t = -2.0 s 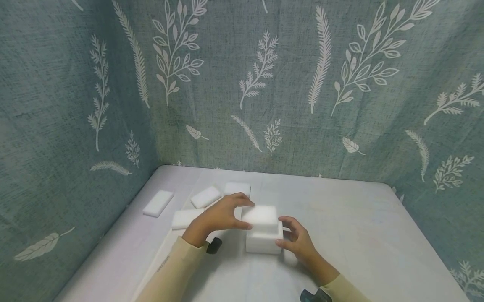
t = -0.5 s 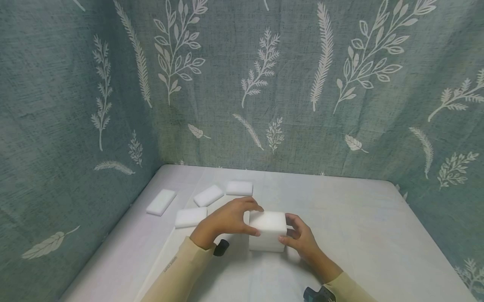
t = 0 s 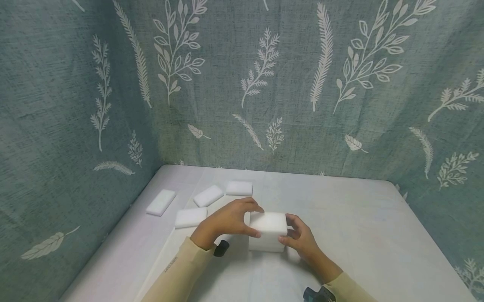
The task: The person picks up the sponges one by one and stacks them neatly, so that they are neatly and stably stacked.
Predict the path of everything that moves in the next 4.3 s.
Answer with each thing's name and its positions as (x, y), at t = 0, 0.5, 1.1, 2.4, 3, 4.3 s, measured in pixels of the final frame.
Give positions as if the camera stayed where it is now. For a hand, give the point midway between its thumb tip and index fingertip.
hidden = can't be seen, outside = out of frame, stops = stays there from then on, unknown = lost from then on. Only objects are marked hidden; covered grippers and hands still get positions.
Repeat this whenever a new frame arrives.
white rectangular sponge: (191, 217) (191, 217) (191, 217) (193, 217) (201, 215) (234, 204)
left hand: (256, 224) (256, 224) (243, 217) (183, 218) (191, 215) (224, 205)

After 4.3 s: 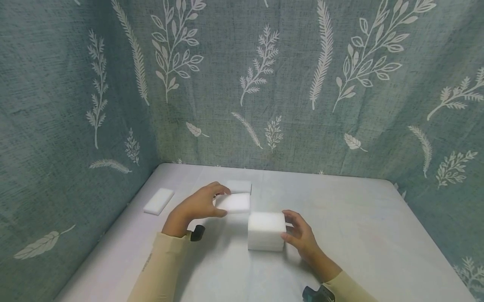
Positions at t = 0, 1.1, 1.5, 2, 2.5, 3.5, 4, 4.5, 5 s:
white rectangular sponge: (233, 203) (256, 208) (263, 211) (266, 214) stops
left hand: (223, 204) (246, 208) (252, 211) (254, 214) (256, 216) stops

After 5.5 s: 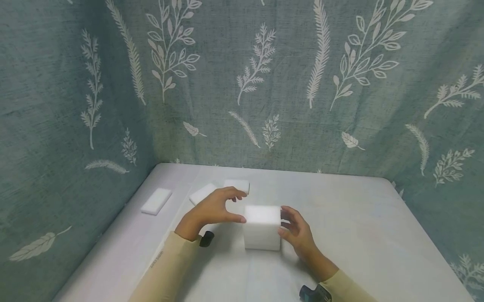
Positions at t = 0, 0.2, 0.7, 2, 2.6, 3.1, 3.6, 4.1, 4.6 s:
white rectangular sponge: (237, 185) (237, 185) (237, 185) (237, 187) (237, 186) (238, 186) (243, 189) (249, 194) (255, 202)
left hand: (241, 208) (241, 209) (239, 206) (228, 184) (226, 186) (226, 186) (232, 190) (237, 194) (242, 202)

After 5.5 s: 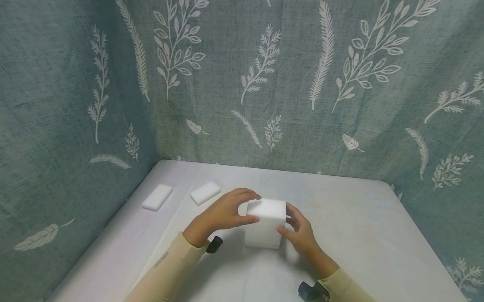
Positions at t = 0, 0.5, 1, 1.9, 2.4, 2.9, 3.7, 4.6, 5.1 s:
left hand: (253, 209) (254, 211) (253, 211) (251, 211) (250, 211) (235, 200) (205, 192) (196, 196) (193, 198)

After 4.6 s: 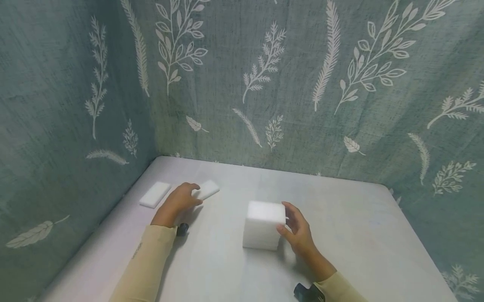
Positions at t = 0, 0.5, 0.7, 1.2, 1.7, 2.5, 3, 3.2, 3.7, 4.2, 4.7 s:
white rectangular sponge: (206, 190) (205, 190) (206, 189) (218, 186) (243, 190) (265, 203) (268, 206) stops
left hand: (195, 194) (192, 196) (193, 197) (204, 191) (226, 195) (245, 204) (248, 206) (247, 207) (248, 209) stops

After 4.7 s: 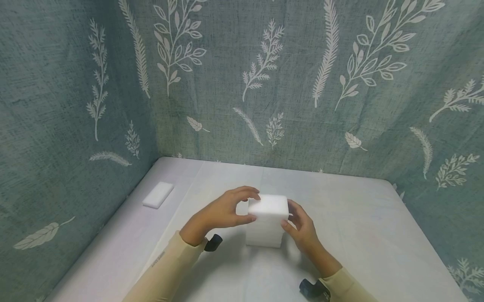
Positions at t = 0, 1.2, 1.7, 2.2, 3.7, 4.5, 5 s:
white rectangular sponge: (158, 194) (158, 194) (158, 194) hidden (161, 193) (167, 192) (178, 186)
left hand: (251, 208) (241, 205) (208, 191) (178, 186) (153, 195) (158, 193) (170, 188)

